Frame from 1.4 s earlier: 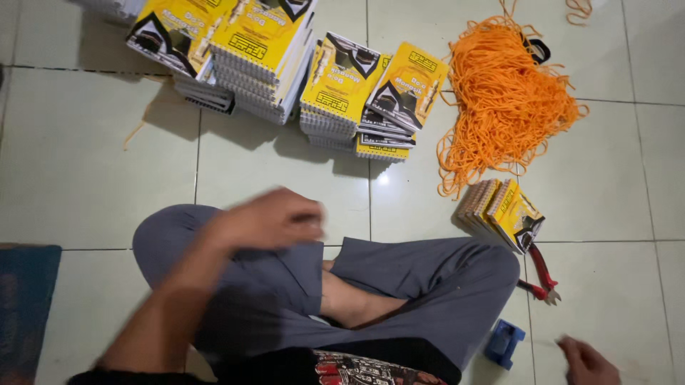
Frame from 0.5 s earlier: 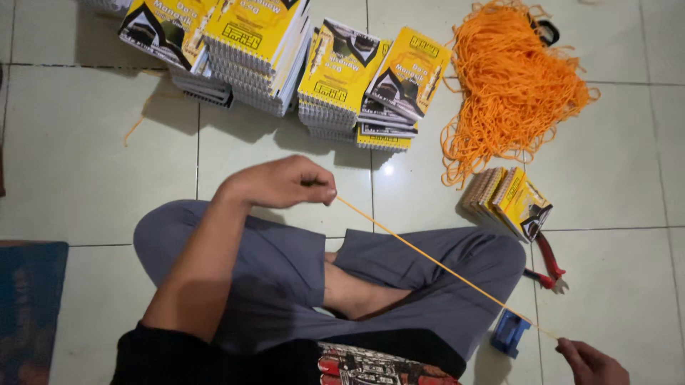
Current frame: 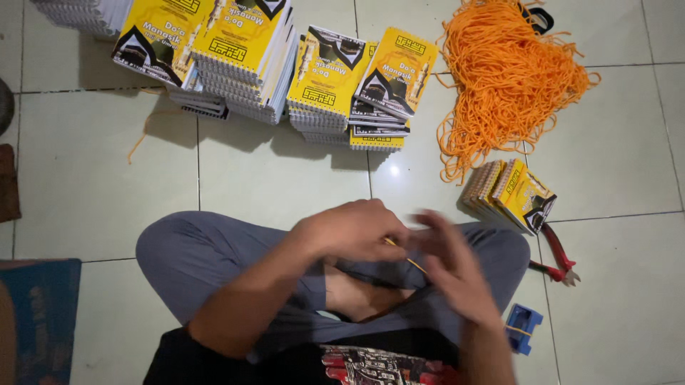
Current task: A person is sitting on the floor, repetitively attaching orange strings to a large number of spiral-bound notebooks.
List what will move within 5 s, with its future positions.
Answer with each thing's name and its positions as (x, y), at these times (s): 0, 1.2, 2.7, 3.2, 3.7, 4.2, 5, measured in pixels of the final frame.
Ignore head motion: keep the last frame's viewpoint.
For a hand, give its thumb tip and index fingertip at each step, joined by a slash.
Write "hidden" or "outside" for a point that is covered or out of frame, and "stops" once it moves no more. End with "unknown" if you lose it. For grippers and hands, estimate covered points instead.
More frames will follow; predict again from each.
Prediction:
orange string: (413, 262) (442, 235) (390, 230) (322, 183) (316, 174) (326, 167) (353, 197)
yellow spiral notebook: (327, 71) (322, 82) (306, 217) (311, 215) (317, 208) (320, 194) (336, 213)
left hand: (402, 254)/(393, 258) (306, 135)/(304, 115) (287, 173)/(299, 160) (297, 176)/(305, 163) (318, 180)/(319, 170) (335, 184)/(330, 168) (333, 187)/(336, 205)
right hand: (433, 259)/(433, 223) (467, 187)/(474, 180) (372, 181)/(379, 182) (329, 189)/(332, 190) (322, 209)/(328, 159) (313, 220)/(334, 168) (368, 219)/(362, 200)

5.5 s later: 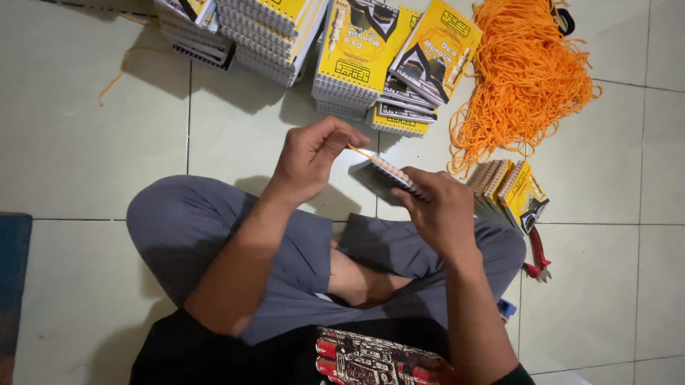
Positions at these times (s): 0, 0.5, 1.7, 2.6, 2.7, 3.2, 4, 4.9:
orange string: (369, 156) (477, 277) (468, 279) (480, 243) (476, 243) (616, 282) (399, 162) (406, 188)
yellow spiral notebook: (387, 180) (388, 187) (372, 219) (360, 180) stops
left hand: (349, 134)/(358, 148) (353, 150)/(358, 169) (307, 160)/(321, 169) (479, 257)/(488, 243) (476, 259)/(466, 263) (410, 195)/(415, 203) (390, 178)/(394, 174) (396, 174)/(406, 175)
right hand: (394, 201)/(401, 180) (384, 198)/(395, 186) (396, 226)/(401, 218) (490, 257)/(475, 260) (487, 252)/(477, 260) (660, 312)/(640, 310) (401, 186)/(406, 177) (406, 210)/(408, 208)

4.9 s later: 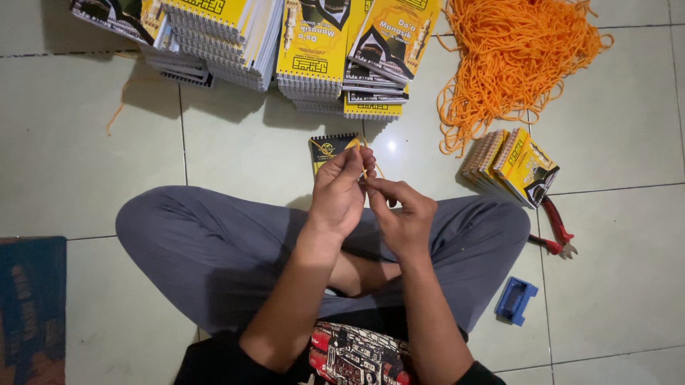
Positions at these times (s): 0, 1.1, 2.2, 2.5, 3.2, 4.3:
orange string: (368, 169) (365, 193) (357, 165) (350, 182) (366, 169) (350, 167)
left hand: (358, 157)/(371, 157) (373, 205)/(367, 215) (358, 184)/(363, 172) (362, 196)/(358, 191) (366, 181)/(365, 186) (351, 175)/(355, 176)
right hand: (370, 191)/(370, 188) (373, 211)/(369, 207) (361, 178)/(359, 175) (362, 187)/(360, 184) (373, 176)/(373, 181) (354, 187)/(356, 176)

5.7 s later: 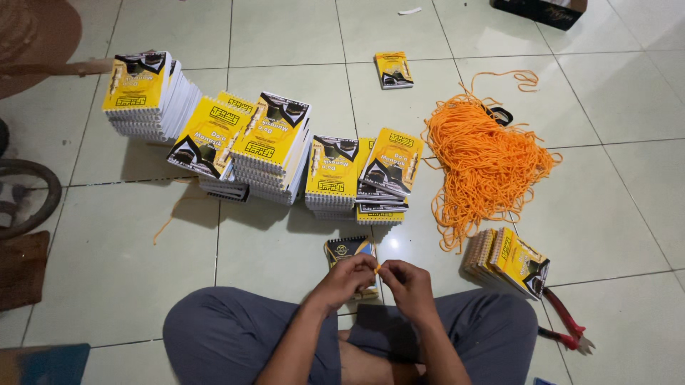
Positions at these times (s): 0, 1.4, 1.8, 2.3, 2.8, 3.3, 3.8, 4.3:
orange string: (377, 267) (396, 273) (423, 284) (485, 294) (529, 229) (426, 200) (410, 262) (376, 184)
yellow spiral notebook: (352, 266) (352, 266) (352, 266) (386, 305) (407, 288) (289, 216) (271, 197) (352, 202)
left hand: (374, 276)/(379, 276) (390, 286)/(380, 297) (412, 295)/(390, 306) (386, 298)/(383, 281) (397, 282)/(398, 279) (269, 216)/(269, 213) (292, 185)/(278, 171) (371, 221)/(353, 196)
right hand: (382, 276)/(381, 279) (418, 275)/(412, 272) (453, 283)/(445, 280) (573, 299)/(576, 277) (639, 204)/(595, 211) (609, 202)/(599, 210) (566, 377)/(552, 342) (428, 245)/(425, 243)

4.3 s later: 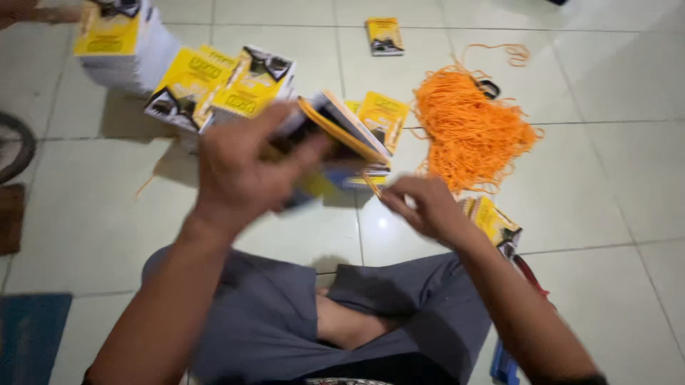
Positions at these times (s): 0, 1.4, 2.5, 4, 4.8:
orange string: (348, 137) (449, 253) (429, 262) (441, 254) (498, 279)
yellow spiral notebook: (321, 150) (434, 292) (422, 297) (430, 279) (456, 290)
left hand: (336, 164)/(320, 140) (437, 265)/(439, 262) (417, 260)/(423, 260) (417, 257)/(412, 237) (423, 291)/(430, 284)
right hand: (399, 203)/(397, 202) (450, 268)/(457, 262) (429, 275)/(426, 258) (448, 269)/(463, 256) (474, 293)/(494, 273)

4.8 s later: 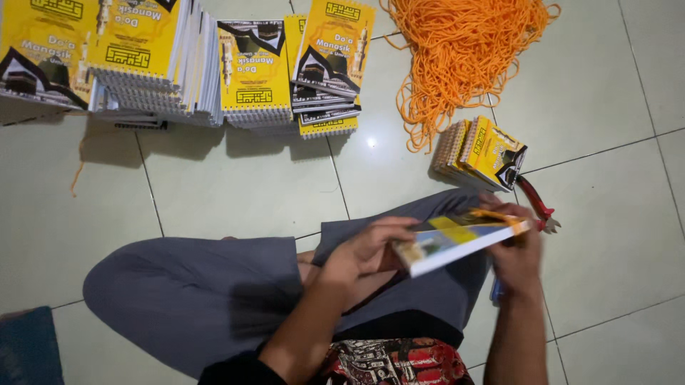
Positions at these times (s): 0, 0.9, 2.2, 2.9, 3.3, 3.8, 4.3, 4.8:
orange string: (503, 219) (508, 144) (521, 179) (516, 162) (507, 147) (510, 151) (514, 156) (514, 156)
yellow spiral notebook: (455, 240) (487, 163) (482, 174) (484, 157) (473, 147) (488, 140) stops
small stack of strung yellow notebooks: (481, 153) (475, 154) (490, 143) (472, 155) (464, 145) stops
orange string: hidden hidden hidden hidden hidden (455, 110) (247, 252) (340, 224)
left hand: (418, 243)/(426, 231) (493, 163)/(451, 137) (450, 181)/(459, 118) (389, 137)/(393, 125) (413, 130)/(409, 130) (462, 115)/(470, 122) outside outside
right hand: (476, 240)/(499, 212) (498, 167)/(499, 168) (492, 187)/(516, 152) (487, 172)/(492, 179) (482, 158)/(491, 169) (471, 152)/(544, 103) (428, 268)/(422, 279) (584, 294)/(583, 304)

